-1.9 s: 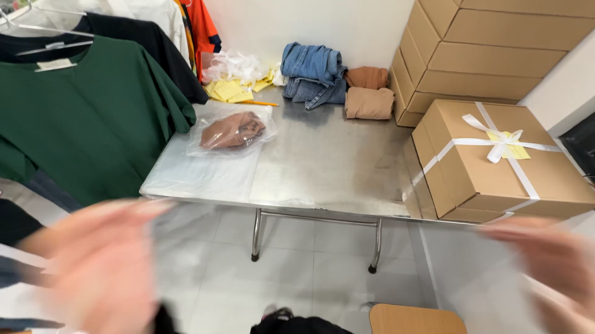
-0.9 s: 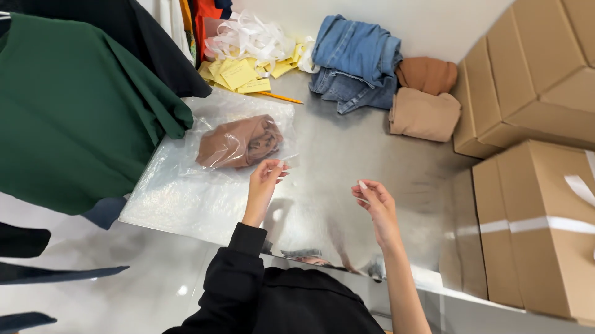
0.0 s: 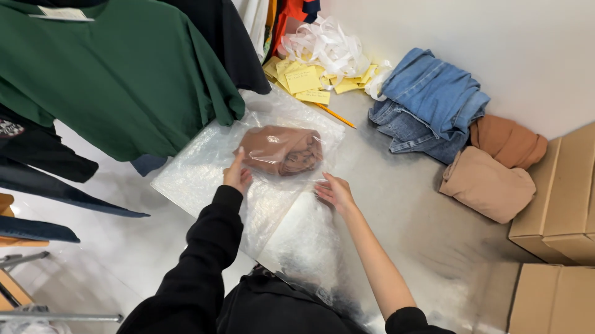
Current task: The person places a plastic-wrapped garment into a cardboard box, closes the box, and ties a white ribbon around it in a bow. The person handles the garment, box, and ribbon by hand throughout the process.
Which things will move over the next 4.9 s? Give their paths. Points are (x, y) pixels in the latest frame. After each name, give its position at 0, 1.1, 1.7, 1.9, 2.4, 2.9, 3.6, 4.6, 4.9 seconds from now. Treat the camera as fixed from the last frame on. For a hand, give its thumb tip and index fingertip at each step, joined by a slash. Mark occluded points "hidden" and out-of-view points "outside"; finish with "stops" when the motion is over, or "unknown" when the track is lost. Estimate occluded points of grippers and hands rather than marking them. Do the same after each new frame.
cardboard box with hinged lid: hidden hidden outside outside outside outside outside (394, 264) (395, 257)
left hand: (243, 147)/(233, 167) (274, 119)/(274, 117) outside outside outside outside outside (314, 233)/(319, 232) (318, 229)/(312, 218)
right hand: (323, 170)/(326, 178) (388, 199)/(398, 190) outside outside outside outside outside outside outside/(376, 333)

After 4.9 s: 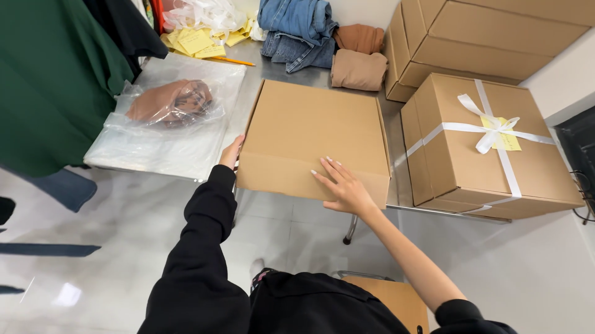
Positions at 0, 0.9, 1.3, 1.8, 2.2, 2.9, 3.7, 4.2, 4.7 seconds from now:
brown garment in clear plastic bag: (170, 103) (170, 103) (170, 103) (170, 103) (170, 103) (170, 103) (190, 96) (308, 103) (316, 127)
cardboard box with hinged lid: (316, 139) (327, 123) (324, 100) (322, 87) stops
left hand: (247, 133)/(244, 139) (261, 82)/(264, 96) (286, 34)/(283, 41) (260, 47)/(266, 57) (194, 105)/(203, 111) (136, 121)/(136, 124) (158, 107)/(159, 109) (272, 97)/(273, 99) (271, 109)/(265, 94)
right hand: (324, 199)/(314, 175) (385, 64)/(371, 50) (392, 26)/(393, 15) (368, 62)/(365, 53) (306, 89)/(300, 84) (210, 103)/(224, 99) (242, 91)/(243, 95) (356, 112)/(357, 113) (369, 120)/(375, 109)

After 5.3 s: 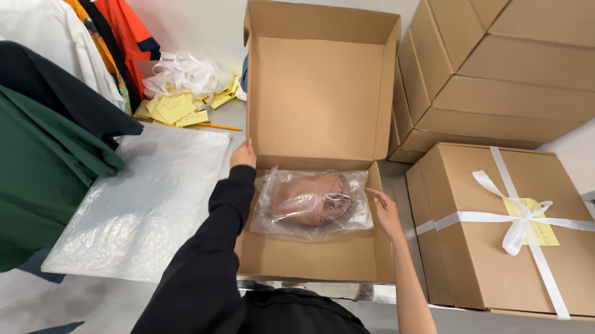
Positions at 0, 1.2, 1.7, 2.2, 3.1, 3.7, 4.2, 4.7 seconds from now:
cardboard box with hinged lid: (318, 162) (308, 228) (308, 236) (312, 227) (308, 211) (326, 210) stops
left hand: (249, 142)/(249, 146) (237, 223)/(231, 205) (234, 261)/(222, 235) (248, 267)/(231, 257) (239, 270)/(223, 255) (189, 257)/(193, 252) (168, 164)/(175, 165) (189, 119)/(192, 121)
right hand: (376, 201)/(368, 189) (387, 256)/(387, 230) (377, 287)/(390, 269) (371, 292)/(396, 286) (306, 289)/(294, 255) (232, 252)/(230, 235) (190, 167)/(191, 160) (188, 101)/(195, 101)

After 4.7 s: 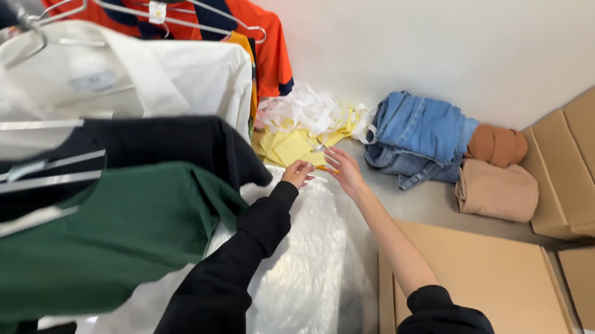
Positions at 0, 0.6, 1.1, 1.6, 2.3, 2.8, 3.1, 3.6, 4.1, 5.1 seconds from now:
white ribbon: hidden (319, 119) (329, 151) (337, 145) (343, 141) (375, 210) (431, 225) (473, 284) outside outside
left hand: (312, 164)/(313, 165) (302, 117)/(318, 134) (320, 116)/(321, 117) (329, 165)/(329, 171) (318, 164)/(334, 171) (376, 159)/(370, 166) (442, 233)/(435, 234) (466, 281)/(458, 287) outside outside
right hand: (330, 153)/(330, 148) (329, 116)/(326, 117) (326, 152)/(325, 152) (335, 110)/(329, 114) (378, 141)/(375, 151) (390, 235)/(393, 244) (436, 214)/(430, 208) (517, 277)/(492, 271) outside outside

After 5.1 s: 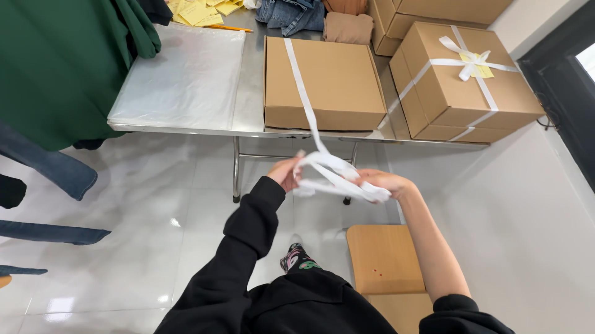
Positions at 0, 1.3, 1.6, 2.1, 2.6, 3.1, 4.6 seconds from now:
white ribbon: (333, 174) (358, 176) (335, 188) (349, 177) (340, 186) (333, 190) (350, 166)
left hand: (303, 155)/(306, 162) (354, 130)/(361, 138) (347, 138)/(343, 144) (336, 142)/(333, 130) (352, 156)/(343, 147) (330, 153)/(325, 152) (355, 154)/(346, 156)
right hand: (350, 183)/(342, 183) (365, 147)/(366, 161) (373, 134)/(375, 148) (367, 147)/(363, 140) (356, 151)/(352, 144) (357, 144)/(362, 141) (367, 127)/(361, 145)

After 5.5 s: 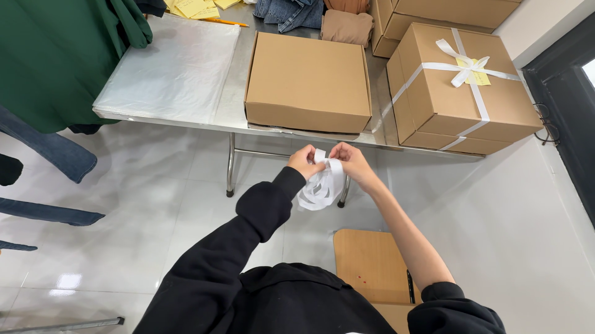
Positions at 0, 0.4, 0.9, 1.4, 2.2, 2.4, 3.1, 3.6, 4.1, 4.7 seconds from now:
white ribbon: (322, 184) (320, 173) (322, 172) (317, 178) (330, 192) (328, 193) (315, 187) (318, 187) (331, 152) (328, 188)
left hand: (325, 167)/(317, 162) (311, 167)/(301, 160) (271, 153)/(274, 158) (246, 147)/(251, 150) (335, 192)/(328, 163) (327, 174)/(323, 174) (264, 169)/(268, 168) (297, 146)/(303, 141) (289, 144)/(297, 144) (327, 176)/(330, 159)
right hand: (327, 164)/(328, 155) (349, 153)/(349, 148) (382, 143)/(361, 149) (372, 149)/(361, 143) (331, 166)/(317, 162) (355, 144)/(340, 137) (364, 173)/(358, 176) (352, 155)/(347, 159) (390, 138)/(394, 137) (354, 160)/(348, 162)

